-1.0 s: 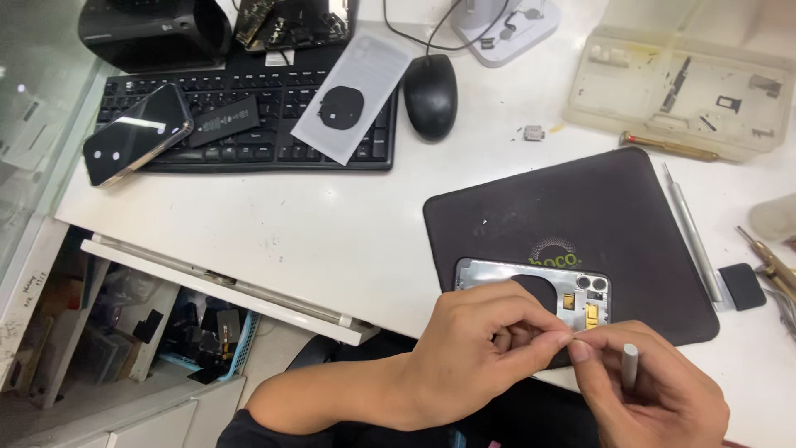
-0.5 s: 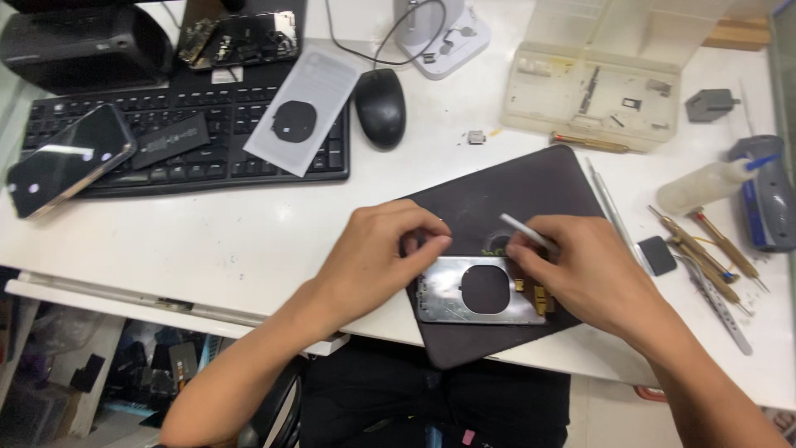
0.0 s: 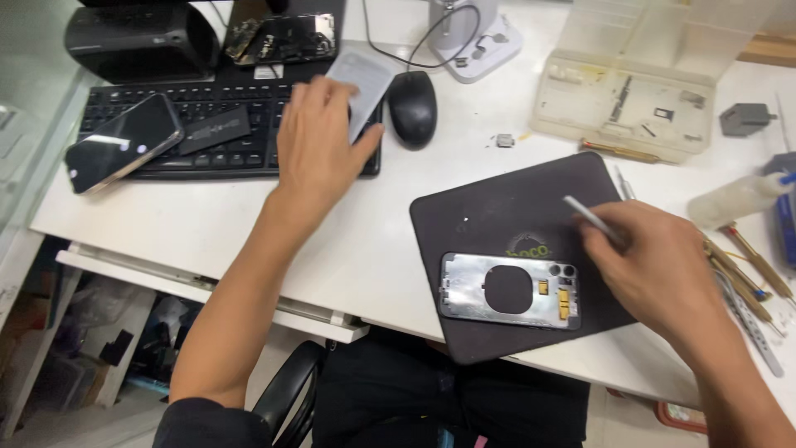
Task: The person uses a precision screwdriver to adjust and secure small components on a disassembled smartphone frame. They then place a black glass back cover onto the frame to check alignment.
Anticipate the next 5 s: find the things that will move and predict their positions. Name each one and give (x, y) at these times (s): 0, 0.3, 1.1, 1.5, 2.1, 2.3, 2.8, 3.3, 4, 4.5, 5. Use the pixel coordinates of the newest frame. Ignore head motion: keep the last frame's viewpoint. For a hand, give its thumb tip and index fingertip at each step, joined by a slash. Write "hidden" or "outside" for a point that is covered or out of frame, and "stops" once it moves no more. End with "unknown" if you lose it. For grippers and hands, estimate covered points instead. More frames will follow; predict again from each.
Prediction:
silver pen-shaped precision tool: (596, 223) (647, 233) hidden hidden (655, 230) stops
white protective sleeve with black round pad: (356, 90) (363, 91) (417, 119) (503, 161) (460, 137) (453, 138) (394, 143) (333, 126) stops
black glass phone back cover: hidden hidden hidden hidden (565, 120) (554, 124) (549, 136) (536, 158) (489, 138) (505, 179) (517, 206)
left hand: (383, 136)/(356, 101) (380, 116)/(336, 59) (412, 173)/(415, 63) (483, 207)/(519, 96) (446, 181)/(488, 69) (441, 181)/(477, 68) (391, 178)/(414, 88) (439, 191)/(455, 110) (488, 143)/(519, 143) (484, 130)/(552, 193) (503, 163)/(565, 217)
right hand: (588, 236)/(589, 225) (642, 241)/(651, 228) (563, 160)/(562, 149) (559, 155)/(549, 142) (644, 116)/(628, 126) (639, 118)/(622, 130) (645, 131)/(629, 142) (626, 146)/(609, 159) (565, 235)/(556, 219) (552, 227)/(552, 214) (625, 167)/(617, 167)

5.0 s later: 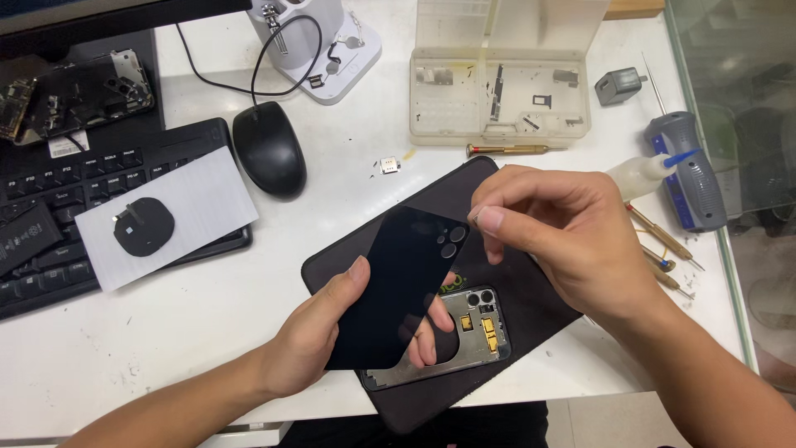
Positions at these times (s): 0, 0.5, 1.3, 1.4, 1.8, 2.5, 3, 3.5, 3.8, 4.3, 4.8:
black glass phone back cover: (392, 289) (387, 285) (366, 241) (352, 229) (366, 239) (365, 242) (365, 244) (370, 250) (369, 253) (369, 251) (360, 248)
tiny camera lens ring: (474, 214) (478, 214) (473, 217) (470, 219) (453, 243) (447, 246) (459, 212) hidden hidden hidden hidden
left hand: (359, 250)/(449, 280) (350, 244)/(444, 276) (375, 275)/(371, 223) (378, 270)/(344, 191) (390, 281)/(363, 200) (392, 288)/(369, 205) (393, 290)/(372, 205) (395, 293)/(380, 206) (396, 297)/(380, 210) (393, 294)/(379, 208) (410, 328)/(410, 240)
right hand: (490, 220)/(483, 220) (490, 217)/(485, 216) (489, 209)/(473, 219) (485, 209)/(470, 225) (463, 233)/(454, 250) (458, 238)/(447, 249) (469, 207)/(464, 221) (506, 264)/(512, 251) (523, 309)/(533, 301) (516, 310)/(523, 305) (517, 309)/(524, 300)

